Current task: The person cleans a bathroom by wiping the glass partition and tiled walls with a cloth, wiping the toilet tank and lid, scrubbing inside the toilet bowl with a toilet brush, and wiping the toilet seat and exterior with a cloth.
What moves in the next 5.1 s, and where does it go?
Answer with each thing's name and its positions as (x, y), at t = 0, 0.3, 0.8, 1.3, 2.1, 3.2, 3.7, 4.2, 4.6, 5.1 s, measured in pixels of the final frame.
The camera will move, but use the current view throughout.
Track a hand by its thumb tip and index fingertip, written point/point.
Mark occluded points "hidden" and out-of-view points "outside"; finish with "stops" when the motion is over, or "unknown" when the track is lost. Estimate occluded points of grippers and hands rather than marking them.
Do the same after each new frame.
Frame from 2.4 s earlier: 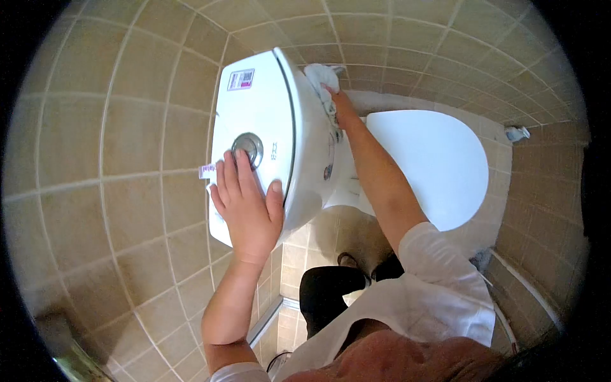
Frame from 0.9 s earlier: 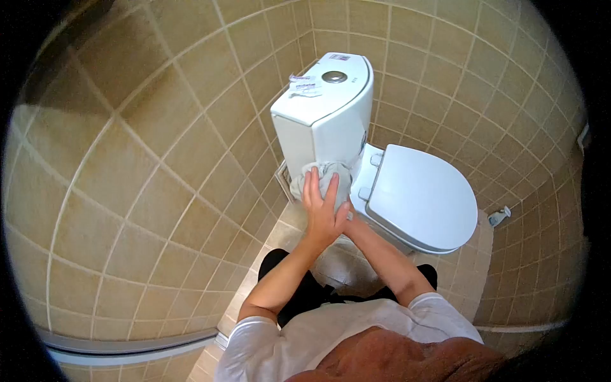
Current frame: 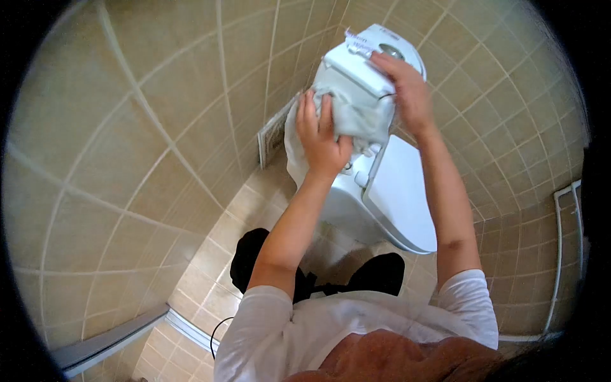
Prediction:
light grey cleaning cloth: (355, 119) (299, 179) (305, 122) (289, 125) (332, 204) (336, 184) (368, 137) (357, 174) (423, 199) (397, 161)
left hand: (347, 127)/(325, 99) (304, 169)/(288, 161) (312, 125)/(296, 112) (304, 116)/(299, 116) (323, 183)/(325, 178) (401, 96)/(403, 89) (407, 97)/(405, 90) (401, 95)/(405, 91) (404, 96)/(406, 90) (406, 97)/(401, 86)
right hand: (395, 81)/(376, 62) (393, 80)/(374, 65) (394, 78)/(375, 64) (391, 79)/(375, 64) (366, 161)/(390, 121) (344, 189)/(358, 164) (367, 132)/(369, 120) (346, 186)/(351, 165) (425, 211)/(427, 191) (379, 173)/(381, 155)

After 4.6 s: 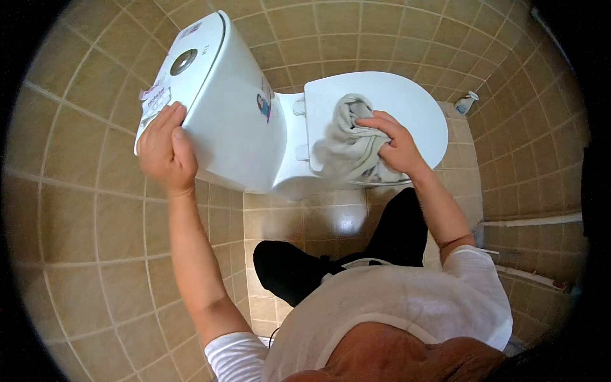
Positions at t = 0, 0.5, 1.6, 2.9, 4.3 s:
light grey cleaning cloth: (356, 141) (322, 108) (368, 155) (338, 108) (310, 158)
right hand: (369, 152)/(352, 130) (311, 136)/(299, 117) (358, 185)/(347, 158) (327, 126)/(320, 105) (292, 186)/(287, 183)

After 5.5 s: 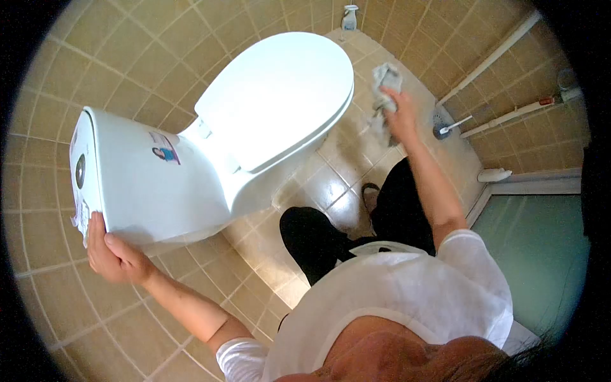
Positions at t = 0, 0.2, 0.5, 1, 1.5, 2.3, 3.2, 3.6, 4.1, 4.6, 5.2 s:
light grey cleaning cloth: (386, 100) (332, 127) (353, 108) (327, 41) (253, 47) (239, 55) (347, 56) (346, 57) (347, 57) (335, 36) (129, 95)
white toilet lid: (277, 98) (277, 98) (277, 98) (277, 98) (277, 98) (277, 98) (277, 98) (257, 79) (163, 149) (149, 157) (144, 158)
left hand: (102, 236)/(95, 215) (103, 237)/(95, 217) (102, 244)/(88, 229) (307, 117)/(287, 108) (307, 121)/(291, 107) (309, 121)/(294, 109) (332, 117)/(297, 103) (312, 114)/(261, 102) (217, 188)/(204, 188) (187, 198)/(173, 230) (178, 197)/(169, 222)
right hand: (383, 115)/(376, 93) (344, 143)/(339, 118) (354, 102)/(362, 89) (324, 41)/(318, 35) (254, 45)/(252, 50) (235, 58)/(230, 58) (341, 50)/(332, 44) (342, 52)/(334, 46) (342, 51)/(335, 46) (334, 25)/(327, 22) (125, 92)/(113, 69)

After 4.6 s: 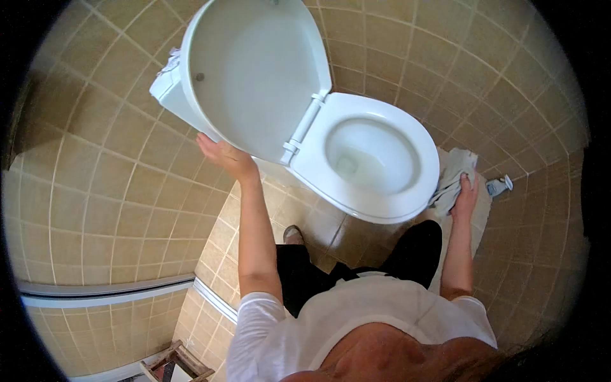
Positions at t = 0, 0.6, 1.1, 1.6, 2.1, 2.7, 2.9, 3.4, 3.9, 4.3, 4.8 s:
light grey cleaning cloth: (453, 180) (273, 38) (212, 63) (239, 45) (304, 111) (388, 56) (340, 94) (396, 120) (383, 202) (324, 184) (336, 109)
white toilet lid: (256, 76) (256, 72) (260, 69) (256, 84) (249, 86) (245, 83) (241, 85) (242, 83) (247, 86) (246, 86) (238, 90)
left hand: (222, 133)/(203, 131) (223, 125)/(208, 125) (226, 129)/(207, 132) (230, 129)/(211, 130) (237, 128)/(218, 126) (255, 154)/(257, 147) (257, 157)/(263, 150) (260, 157)/(263, 154) (256, 159)/(260, 149) (256, 156)/(260, 146) (259, 155)/(262, 151)
right hand: (461, 173)/(465, 164) (271, 33)/(284, 7) (221, 96)/(207, 67) (256, 61)/(239, 45) (286, 118)/(296, 92) (390, 48)/(396, 28) (349, 103)/(333, 92) (411, 140)/(393, 133) (385, 222)/(371, 215) (319, 197)/(310, 198) (348, 117)/(337, 110)

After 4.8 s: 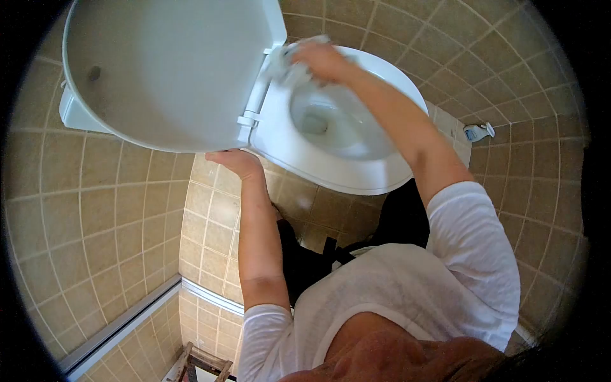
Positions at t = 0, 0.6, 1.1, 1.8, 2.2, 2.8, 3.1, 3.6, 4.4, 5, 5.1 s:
light grey cleaning cloth: (296, 63) (418, 143) (380, 184) (417, 208) (424, 213) (430, 203) (444, 158) (409, 90) (312, 56) (276, 126) (281, 133)
white toilet lid: (170, 65) (174, 55) (214, 48) stops
white toilet seat ring: (339, 119) (339, 119) (339, 119) (339, 119) (339, 119) (365, 113) (271, 33) (207, 33) (194, 53) (203, 68) (202, 67)
left hand: (209, 142)/(212, 134) (206, 144)/(207, 137) (253, 152)/(244, 147) (415, 218)/(439, 194) (409, 197)/(428, 168) (411, 182)/(426, 155) (318, 92)/(294, 26) (121, 44)/(122, 4) (104, 58)/(106, 27) (112, 51)/(110, 21) (113, 51)/(111, 20)
right hand: (313, 70)/(298, 64) (423, 164)/(419, 144) (395, 206)/(386, 197) (421, 208)/(411, 192) (435, 208)/(428, 199) (442, 197)/(440, 185) (434, 170)/(445, 150) (416, 111)/(411, 92) (304, 74)/(292, 63) (275, 143)/(264, 136) (276, 159)/(264, 153)

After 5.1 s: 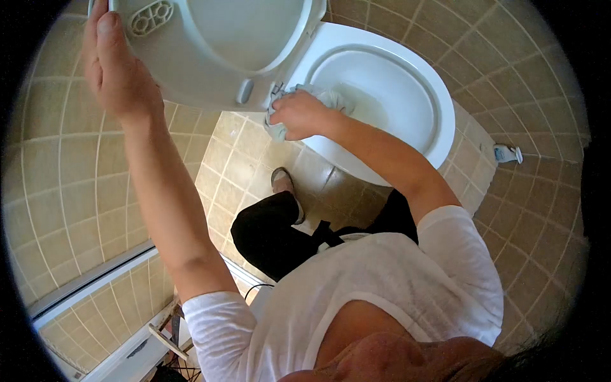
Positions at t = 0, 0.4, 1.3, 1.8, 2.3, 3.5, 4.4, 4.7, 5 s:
light grey cleaning cloth: (301, 107) (340, 162) (449, 128) (386, 194) (399, 239) (348, 176) (312, 157) stops
white toilet seat ring: (221, 29) (222, 30) outside outside (218, 91) stops
toilet brush with white handle: (427, 295) (427, 295) (427, 295) (427, 295) (427, 295) (408, 305) (371, 131) (364, 133) (409, 156)
left hand: (105, 19)/outside (103, 25)/outside (98, 30)/(94, 5) (137, 33)/(100, 22) (396, 244)/(421, 220) (328, 164)/(342, 142) (297, 144)/(300, 119) stops
right hand: (290, 133)/(279, 125) (334, 189)/(326, 182) (450, 143)/(453, 124) (382, 203)/(380, 192) (398, 233)/(402, 215) (420, 326)/(421, 326) (407, 153)/(412, 148) (401, 173)/(392, 159) (455, 201)/(442, 184)

